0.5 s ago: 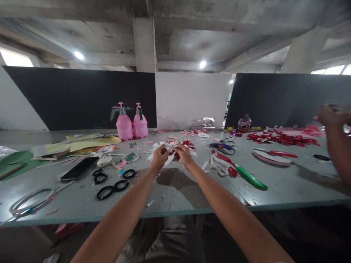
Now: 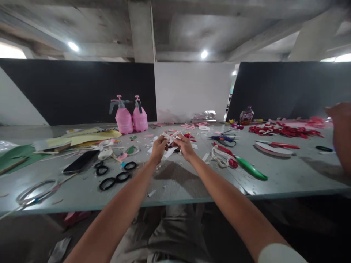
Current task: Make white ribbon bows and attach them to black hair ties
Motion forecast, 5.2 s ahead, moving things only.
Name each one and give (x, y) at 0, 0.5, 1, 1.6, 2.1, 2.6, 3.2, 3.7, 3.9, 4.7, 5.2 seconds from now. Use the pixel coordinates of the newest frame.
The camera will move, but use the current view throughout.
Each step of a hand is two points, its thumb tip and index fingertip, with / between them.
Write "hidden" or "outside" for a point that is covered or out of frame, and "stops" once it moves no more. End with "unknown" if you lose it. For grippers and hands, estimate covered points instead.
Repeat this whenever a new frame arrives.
left hand: (169, 143)/(169, 138) (169, 146)/(169, 139) (170, 144)/(169, 137) (170, 144)/(170, 138) (171, 143)/(170, 135) (172, 144)/(171, 137) (172, 145)/(171, 137) (168, 142)/(166, 138) (170, 144)/(169, 142) (173, 147)/(172, 148) (172, 145)/(171, 147)

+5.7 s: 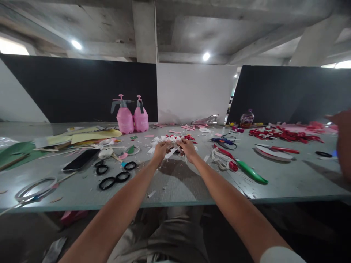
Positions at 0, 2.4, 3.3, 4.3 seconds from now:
white ribbon bow: (172, 145) (170, 152) (166, 151) (166, 150)
blue hot glue gun: (222, 141) (213, 122) (186, 139) (186, 138)
right hand: (177, 141)/(177, 144) (209, 127)/(213, 126) (189, 143)/(191, 141) (189, 143)/(191, 140)

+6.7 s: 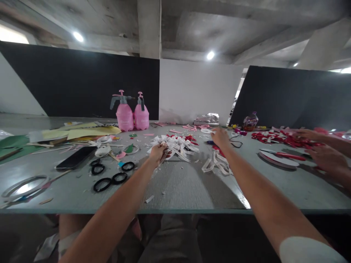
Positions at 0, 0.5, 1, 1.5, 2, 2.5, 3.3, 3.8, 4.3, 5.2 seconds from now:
white ribbon bow: (166, 152) (165, 151) (164, 150) (168, 152) (169, 153) (171, 150) (173, 150) (172, 151) (171, 151) (174, 146)
black hair tie: (128, 167) (128, 167) (164, 144) (170, 151) (171, 150) (173, 152) (174, 153) (173, 154) (173, 155) (172, 149)
right hand: (206, 130)/(206, 129) (129, 163)/(128, 159) (166, 142)/(169, 144) (172, 150)/(175, 151) (175, 149)/(176, 150) (174, 147)/(175, 150) (174, 148)/(175, 150) (174, 149)/(175, 152) (174, 150)/(174, 153) (182, 142)/(181, 143)

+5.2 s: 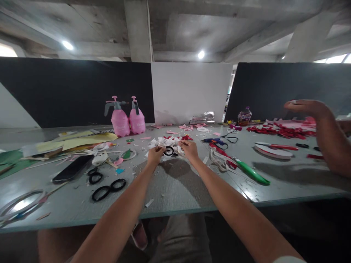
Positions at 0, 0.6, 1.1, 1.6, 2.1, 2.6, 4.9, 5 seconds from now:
black hair tie: (117, 186) (117, 186) (117, 186) (117, 186) (117, 186) (117, 186) (160, 141) (167, 150)
left hand: (165, 148)/(165, 151) (167, 147)/(170, 146) (165, 145)/(164, 146) (165, 145)/(164, 145) (164, 145)/(161, 143) (162, 144)/(162, 145) stops
right hand: (178, 143)/(177, 144) (172, 146)/(172, 146) (170, 147)/(171, 146) (169, 148)/(171, 151) (169, 148)/(170, 151) (174, 141)/(175, 144) (162, 140)/(162, 141) (169, 146)/(167, 147)

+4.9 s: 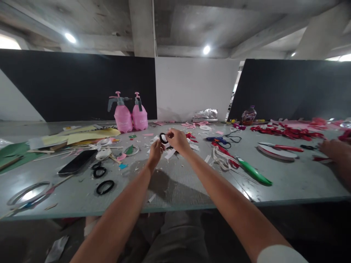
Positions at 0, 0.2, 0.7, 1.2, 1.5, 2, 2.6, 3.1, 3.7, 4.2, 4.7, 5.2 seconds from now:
black hair tie: (163, 138) (169, 148) (170, 146) (174, 142) (179, 141) (184, 143) (168, 146) (169, 148) (173, 151) (172, 151) (170, 147) (167, 149)
left hand: (162, 140)/(165, 146) (164, 140)/(167, 144) (167, 143)/(167, 147) (172, 144)/(172, 146) (175, 145)/(176, 148) (180, 147)/(181, 150) (165, 143)/(167, 145) (168, 143)/(168, 142) (172, 148)/(173, 145) (169, 148)/(172, 146) (164, 145)/(166, 143) (162, 146)/(162, 144)
right hand: (165, 137)/(165, 138) (172, 144)/(170, 144) (171, 141)/(171, 143) (179, 134)/(180, 138) (185, 133)/(187, 135) (193, 132)/(193, 134) (200, 130)/(199, 135) (172, 148)/(173, 151) (175, 148)/(173, 151) (173, 150)/(172, 155) (171, 150)/(171, 155) (170, 151)/(170, 156)

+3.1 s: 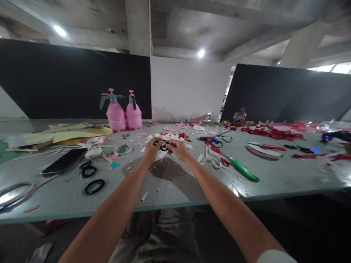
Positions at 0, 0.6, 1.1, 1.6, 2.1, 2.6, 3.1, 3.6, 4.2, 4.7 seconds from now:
left hand: (162, 141)/(162, 140) (166, 145)/(167, 143) (163, 146)/(166, 144) (158, 142)/(160, 141) (156, 143)/(156, 142) (154, 140)/(152, 142) (162, 142)/(163, 139) (165, 144)/(165, 145) (166, 145)/(165, 146) (168, 148)/(166, 148)

